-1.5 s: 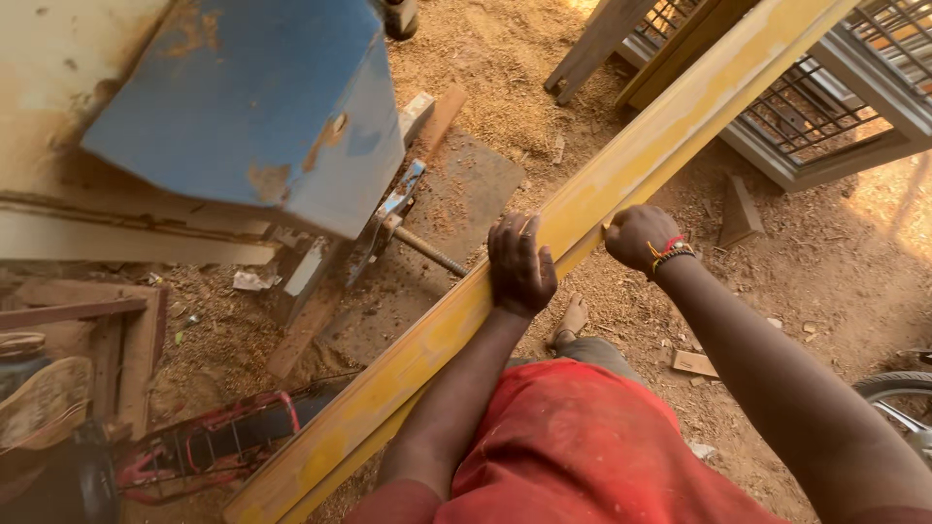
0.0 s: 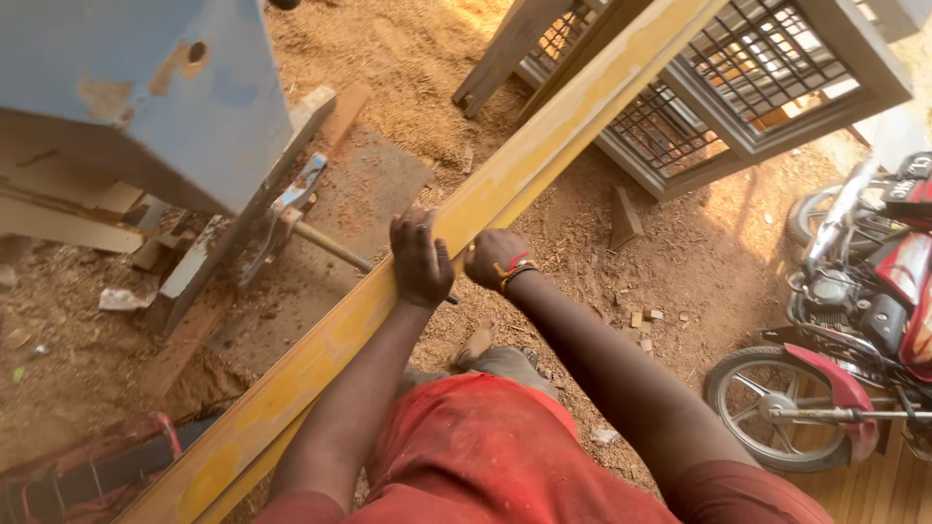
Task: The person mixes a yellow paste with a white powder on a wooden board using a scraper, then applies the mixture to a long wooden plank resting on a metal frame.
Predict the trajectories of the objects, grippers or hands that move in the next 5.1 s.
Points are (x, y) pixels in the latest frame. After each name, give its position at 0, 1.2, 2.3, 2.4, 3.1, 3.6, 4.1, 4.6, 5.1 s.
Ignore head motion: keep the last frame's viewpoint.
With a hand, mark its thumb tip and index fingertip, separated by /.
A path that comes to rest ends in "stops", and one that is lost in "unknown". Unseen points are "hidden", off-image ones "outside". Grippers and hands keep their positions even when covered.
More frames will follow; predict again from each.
small yellow-coated scraper: (467, 252) (505, 360) (412, 331) (405, 383) (370, 350) (395, 449) (394, 421) (354, 449) (291, 508)
left hand: (441, 237)/(433, 206) (301, 506)/(250, 492) (273, 452)/(263, 458) (264, 451)/(259, 453) (255, 462)/(251, 464) (297, 481)/(307, 463) (288, 470)/(303, 437) outside outside
right hand: (471, 249)/(484, 259) (519, 358)/(502, 352) (408, 363)/(404, 343) (398, 398)/(397, 370) (369, 349)/(380, 357) (397, 459)/(400, 447) (401, 432)/(400, 415) (371, 454)/(359, 439) (307, 518)/(295, 494)

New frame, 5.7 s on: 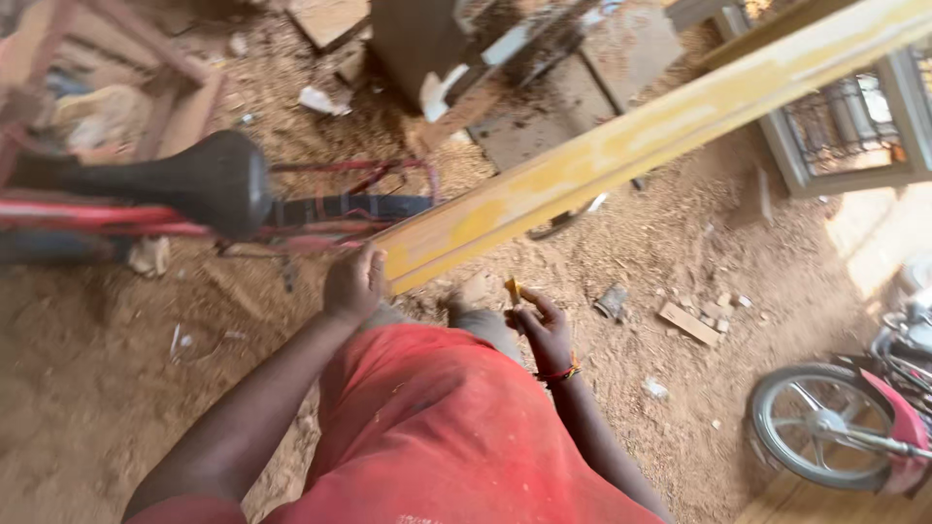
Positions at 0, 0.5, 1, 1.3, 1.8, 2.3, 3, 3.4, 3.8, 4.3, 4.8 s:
small yellow-coated scraper: (513, 293) (602, 239) (620, 150) (615, 166) (599, 156) (591, 182) (683, 340) (725, 327) (743, 275) (825, 251) (838, 207)
left hand: (382, 252)/(379, 255) (501, 214)/(502, 208) (528, 234)/(532, 221) (516, 226)/(520, 213) (495, 213)/(499, 202) (489, 218)/(496, 209) (657, 233)/(647, 224) (727, 253)/(712, 244) (791, 215)/(768, 214) (876, 116)/(894, 87) (821, 105)/(835, 19)
right hand: (519, 311)/(518, 291) (603, 261)/(607, 240) (624, 166)/(621, 148) (620, 177)/(618, 175) (608, 156)/(603, 166) (610, 174)/(601, 189) (681, 325)/(677, 331) (728, 323)/(719, 326) (756, 267)/(740, 264) (836, 246)/(819, 252) (848, 199)/(832, 208)

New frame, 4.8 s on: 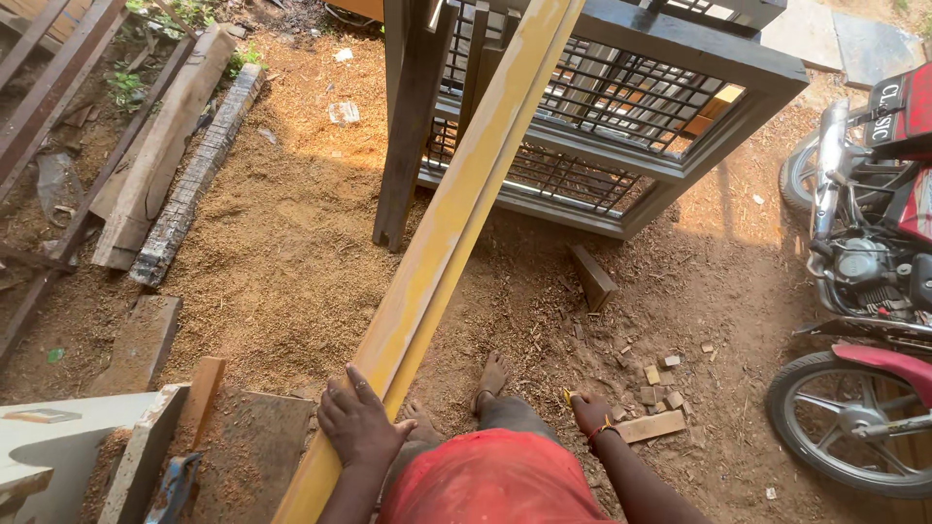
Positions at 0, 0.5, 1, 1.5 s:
long wooden plank with yellow paste: (415, 298) (431, 234) (395, 256) (424, 260)
small yellow-coated scraper: (569, 399) (583, 329) (555, 305) (532, 284)
left hand: (411, 423)/(345, 367) (382, 420)/(332, 350) (312, 386)/(310, 356) (319, 385)/(310, 344)
right hand: (569, 389)/(569, 398) (585, 320)/(585, 332) (553, 299)/(553, 308) (530, 283)/(532, 285)

